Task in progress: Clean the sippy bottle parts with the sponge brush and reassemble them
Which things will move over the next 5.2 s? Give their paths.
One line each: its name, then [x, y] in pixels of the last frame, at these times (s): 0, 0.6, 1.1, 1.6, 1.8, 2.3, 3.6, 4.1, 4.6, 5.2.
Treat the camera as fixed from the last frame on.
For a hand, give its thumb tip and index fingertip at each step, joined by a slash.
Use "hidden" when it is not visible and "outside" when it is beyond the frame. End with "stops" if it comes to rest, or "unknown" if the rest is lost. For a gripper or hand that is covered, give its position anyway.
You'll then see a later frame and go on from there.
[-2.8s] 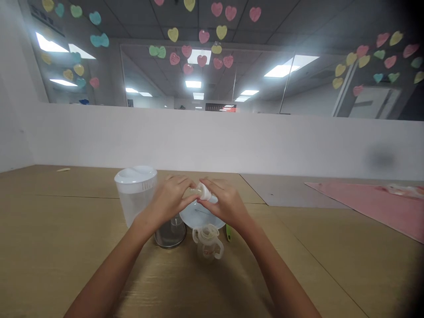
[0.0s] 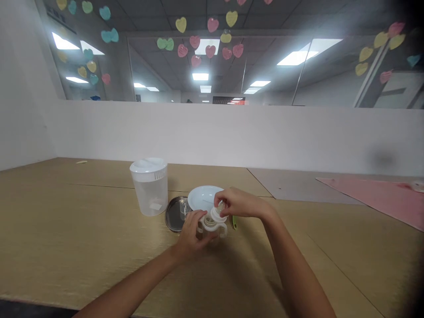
white screw collar ring: [218, 214] [213, 212] [212, 219] stops
silicone nipple with weighted straw: [220, 208] [213, 204] [212, 211] [212, 212] hidden hidden hidden hidden hidden [214, 210]
clear dome cap: [184, 211] [184, 211] [184, 211] [184, 211] [184, 211] [184, 211] [184, 211] [184, 208] [185, 197] [185, 221]
left hand: [214, 233]/[207, 213] [214, 234]/[206, 211] [215, 233]/[206, 209] [215, 234]/[207, 208] [214, 232]/[209, 210] [214, 235]/[210, 210] [216, 235]/[210, 220] [186, 211]/[185, 200] [184, 201]/[175, 190] [213, 236]/[207, 209]
right hand: [224, 212]/[218, 209] [218, 201]/[210, 205] [220, 209]/[210, 213] [207, 203]/[215, 212] [208, 210]/[211, 210] [210, 210]/[210, 205] [208, 225]/[204, 208] [209, 210]/[210, 198] [204, 207]/[199, 186] [220, 207]/[207, 200]

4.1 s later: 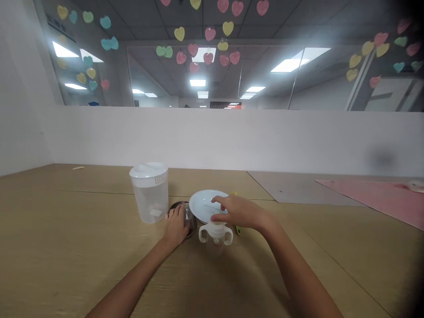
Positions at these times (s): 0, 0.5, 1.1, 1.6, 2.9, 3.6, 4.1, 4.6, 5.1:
clear dome cap: [186, 215] [188, 203] [189, 229] [96, 230] [218, 212] [215, 221] [214, 216] [215, 216] [218, 210]
left hand: [188, 218]/[186, 206] [186, 207]/[176, 195] [217, 244]/[209, 215] unknown
right hand: [213, 216]/[213, 203] [208, 213]/[201, 191] [224, 213]/[211, 206] [188, 234]/[175, 230] [218, 219]/[213, 208] [219, 229]/[210, 218] [209, 227]/[210, 213] [204, 222]/[214, 215] [217, 222]/[212, 206]

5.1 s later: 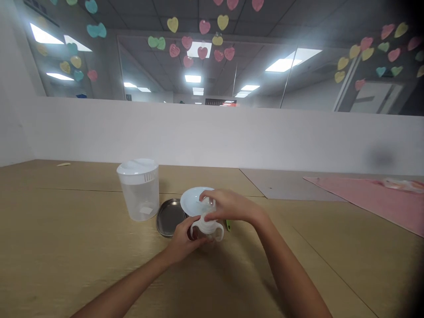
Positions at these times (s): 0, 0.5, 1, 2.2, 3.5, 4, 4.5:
white screw collar ring: [208, 223] [208, 223] [208, 223] [209, 221] [214, 193] [198, 202] [210, 191]
silicone nipple with weighted straw: [208, 213] [208, 213] [208, 213] [209, 213] [214, 190] [203, 200] [214, 190]
left hand: [209, 239]/[204, 219] [210, 240]/[204, 218] [211, 240]/[204, 218] [210, 240]/[204, 219] [195, 224]/[199, 214] [193, 220]/[198, 211] [198, 216]/[203, 208]
right hand: [207, 218]/[202, 203] [203, 208]/[209, 203] [201, 196]/[205, 206] [209, 213]/[212, 212] [216, 186]/[212, 186] [202, 195]/[202, 195] [215, 187]/[216, 185]

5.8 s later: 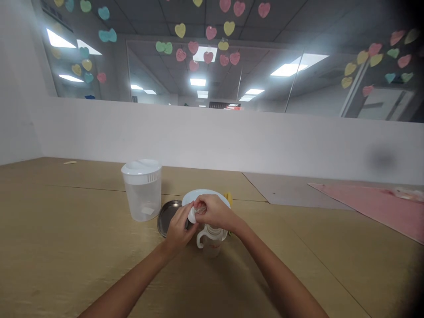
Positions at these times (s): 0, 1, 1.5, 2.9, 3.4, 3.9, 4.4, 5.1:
white screw collar ring: [193, 215] [195, 219] [193, 212] [202, 215] stops
silicone nipple with weighted straw: [199, 210] [198, 213] [213, 203] [213, 212] stops
translucent pitcher with white lid: [143, 190] [143, 190] [143, 190] [143, 187] [147, 182] [159, 189] [170, 190] [149, 182]
left hand: [198, 220]/[195, 203] [199, 225]/[197, 207] [196, 216]/[192, 201] [156, 198]/[122, 191] [155, 199]/[126, 186] [158, 204]/[153, 190] [168, 208]/[153, 190] [161, 199]/[127, 187]
right hand: [200, 214]/[196, 210] [202, 213]/[198, 210] [212, 206]/[209, 202] [235, 202]/[232, 203] [242, 211]/[239, 210] [240, 213]/[236, 213] [238, 214]/[234, 215] [237, 215]/[233, 215]

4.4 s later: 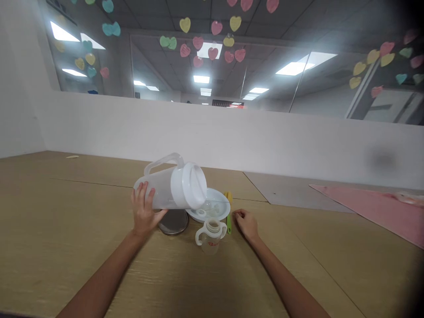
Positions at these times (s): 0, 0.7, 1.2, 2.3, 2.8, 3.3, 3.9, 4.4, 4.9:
silicone nipple with weighted straw: [212, 210] [212, 210] [212, 210] [212, 210] hidden hidden [206, 182] [205, 172] [208, 173]
translucent pitcher with white lid: [170, 187] [149, 179] [144, 183] stops
yellow sponge brush with green handle: [229, 215] [229, 215] [229, 215] [232, 207] hidden hidden [231, 190] [223, 197] [226, 193]
left hand: [168, 204]/[153, 187] [161, 195]/[128, 183] [158, 196]/[127, 185] [184, 203]/[188, 199] [209, 205]/[210, 207] [207, 203]/[207, 205] [206, 180]/[204, 187] [206, 173]/[204, 173] [208, 173]/[210, 177]
right hand: [237, 213]/[233, 213] [236, 214]/[232, 214] [236, 214]/[232, 214] [227, 217]/[230, 221] unknown

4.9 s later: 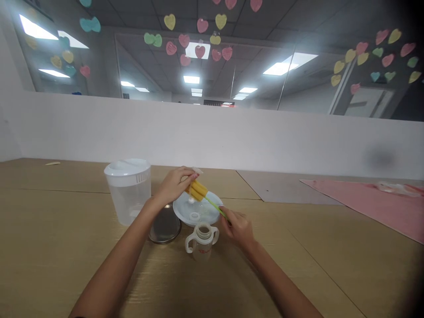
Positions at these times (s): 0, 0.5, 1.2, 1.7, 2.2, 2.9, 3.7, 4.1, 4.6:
silicone nipple with weighted straw: [195, 174] [191, 176] [184, 172] [163, 202] [155, 216] [157, 211] stops
clear dome cap: [207, 211] [207, 211] [207, 211] [207, 211] [207, 211] [202, 210] [188, 179] [186, 182] [183, 179]
yellow sponge brush with green handle: [209, 200] [211, 200] [210, 199] [213, 197] [214, 197] [213, 198] [221, 193] [216, 197] [213, 204]
left hand: [197, 174]/[200, 178] [198, 178]/[192, 179] [191, 174]/[181, 177] [165, 209]/[161, 209] [172, 204]/[171, 199] [201, 210]/[200, 215] [191, 191]/[198, 164] [195, 196]/[203, 165] [198, 175]/[194, 165]
right hand: [223, 215]/[217, 208] [224, 213]/[219, 206] [226, 211]/[220, 205] [227, 209]/[222, 205] [228, 209]/[223, 205] [228, 209]/[223, 206] [232, 208]/[227, 204] [228, 212]/[222, 204] [227, 216]/[221, 208]

